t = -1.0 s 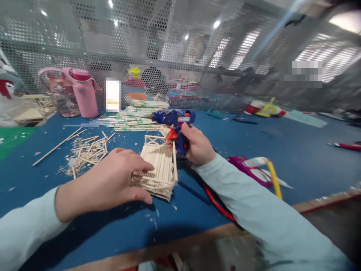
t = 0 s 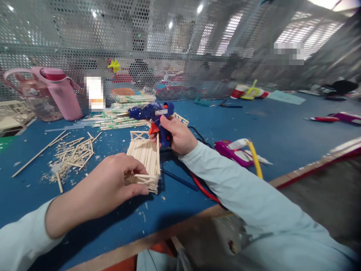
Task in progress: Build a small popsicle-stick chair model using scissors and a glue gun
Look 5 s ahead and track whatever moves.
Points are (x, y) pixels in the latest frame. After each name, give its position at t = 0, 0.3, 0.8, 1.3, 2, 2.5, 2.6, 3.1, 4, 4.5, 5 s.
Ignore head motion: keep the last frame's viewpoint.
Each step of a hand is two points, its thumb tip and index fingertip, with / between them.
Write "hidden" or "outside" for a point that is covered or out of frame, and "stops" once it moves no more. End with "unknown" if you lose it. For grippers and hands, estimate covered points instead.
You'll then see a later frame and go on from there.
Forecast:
wooden stick chair model: (144, 161) (145, 161) (141, 163) (124, 140) (119, 146) (118, 146) (118, 146) (118, 147) (112, 139) (115, 140) (118, 140)
blue hot glue gun: (156, 116) (155, 116) (156, 116) (150, 113) (171, 132) (165, 129) (165, 129) (164, 129) (171, 114) (194, 124) (186, 126)
left hand: (147, 186)/(146, 178) (148, 181)/(146, 184) (133, 186)/(134, 161) (101, 142)/(101, 141) (104, 148)/(101, 148) (104, 149)/(101, 148) (104, 149)/(101, 148) (105, 149)/(102, 148) (96, 136)/(99, 131) unknown
right hand: (158, 114)/(151, 127) (158, 113)/(151, 126) (160, 115)/(152, 127) (150, 112)/(147, 125) (172, 143)/(164, 142) (164, 138)/(164, 136) (164, 138)/(164, 137) (163, 138)/(163, 137) (175, 121)/(169, 125) (190, 133)/(181, 134) (183, 135)/(184, 142)

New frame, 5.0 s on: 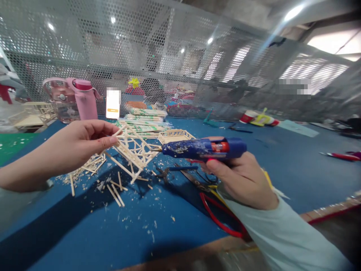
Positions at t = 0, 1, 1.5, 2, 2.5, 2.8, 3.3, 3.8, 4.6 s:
wooden stick chair model: (134, 152) (130, 155) (128, 156) (134, 155) (135, 161) (141, 167) stops
blue hot glue gun: (204, 149) (185, 135) (183, 139) (164, 153) (176, 147) (170, 150) (159, 154) (157, 153) (164, 152)
right hand: (202, 157)/(201, 164) (188, 134)/(182, 142) (184, 138)/(181, 142) (168, 159)/(161, 157) (181, 161)/(170, 159) (176, 169)/(169, 159) (173, 169)/(166, 160) (176, 170)/(166, 162) (179, 172)/(175, 150)

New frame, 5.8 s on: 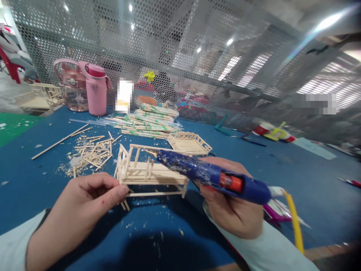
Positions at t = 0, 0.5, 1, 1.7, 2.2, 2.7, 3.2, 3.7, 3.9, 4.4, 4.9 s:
wooden stick chair model: (152, 172) (147, 166) (144, 160) (146, 159) (146, 160) (151, 171) (148, 171) stops
blue hot glue gun: (212, 175) (238, 128) (196, 156) (217, 165) stops
short wooden stick: (152, 184) (152, 184) (152, 184) (147, 194) (144, 202) (145, 192) (146, 173) (136, 160) stops
left hand: (129, 186)/(123, 199) (122, 178)/(116, 191) (119, 169)/(116, 179) (122, 169)/(119, 180) (123, 170)/(118, 180) (128, 187)/(121, 197) stops
right hand: (195, 185)/(196, 160) (230, 137)/(225, 130) (202, 164)/(196, 156) (156, 200)/(153, 203) (145, 206)/(147, 208) (150, 223)/(145, 229) (150, 171)/(146, 178) (141, 151)/(138, 155) (140, 153)/(137, 158) (139, 148)/(138, 155) (141, 147)/(140, 153)

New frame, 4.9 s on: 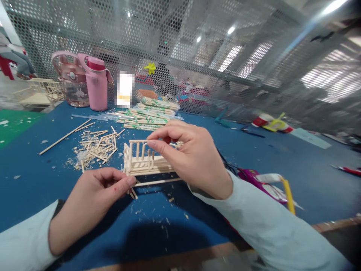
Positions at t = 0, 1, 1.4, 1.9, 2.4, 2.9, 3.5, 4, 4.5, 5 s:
wooden stick chair model: (153, 164) (158, 163) (159, 165) (159, 165) (156, 159) (150, 153) (152, 152) (155, 156) stops
short wooden stick: (143, 151) (140, 148) (141, 147) (142, 150) (141, 144) (137, 141) (137, 141) hidden hidden hidden
left hand: (137, 177)/(130, 187) (138, 146)/(132, 119) (142, 148)/(136, 123) (128, 145)/(120, 140) (134, 169)/(124, 182) (135, 167)/(129, 180) (131, 167)/(126, 173) (129, 169)/(121, 171) (127, 135)/(126, 119) (140, 158)/(131, 112)
right hand: (148, 139)/(147, 145) (160, 137)/(154, 142) (161, 138)/(155, 144) (161, 139)/(155, 144) (163, 136)/(154, 138) (165, 150)/(163, 151) (143, 190)/(155, 193) (176, 168)/(173, 154) (171, 157)/(172, 154) (168, 158)/(165, 147)

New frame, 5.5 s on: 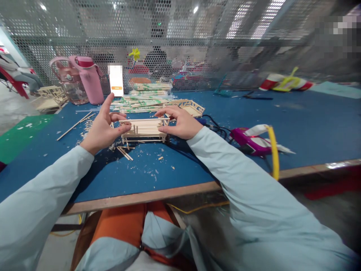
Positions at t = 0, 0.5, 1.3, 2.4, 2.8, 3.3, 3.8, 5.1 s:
wooden stick chair model: (145, 129) (145, 130) (145, 129) (142, 124) (137, 121) (137, 121) (137, 120) (135, 119)
left hand: (132, 126)/(117, 93) (131, 126)/(116, 92) (132, 126)/(115, 93) (125, 133)/(121, 139) (122, 134)/(120, 137) (120, 133)/(116, 137) (123, 132)/(121, 135) (97, 120)/(98, 121)
right hand: (159, 129)/(155, 118) (160, 129)/(155, 118) (160, 129)/(155, 114) (160, 118)/(158, 121) (155, 118)/(153, 114) (186, 150)/(188, 152) (184, 146)/(186, 148) (144, 146)/(146, 146)

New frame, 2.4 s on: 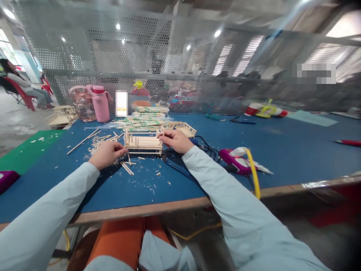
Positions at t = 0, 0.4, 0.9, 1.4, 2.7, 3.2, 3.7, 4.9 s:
wooden stick chair model: (143, 143) (139, 140) (139, 139) (138, 139) stops
left hand: (128, 150)/(123, 155) (124, 150)/(122, 152) (123, 149)/(119, 152) (125, 148)/(123, 151) (103, 137)/(103, 137) (108, 137)/(108, 137) (109, 134)/(111, 132) (121, 134)/(125, 119)
right hand: (158, 138)/(157, 140) (154, 138)/(152, 134) (181, 167)/(182, 170) (179, 164)/(181, 165) (144, 162)/(145, 162) (142, 159)/(142, 159) (142, 153)/(138, 152) (134, 137)/(136, 139)

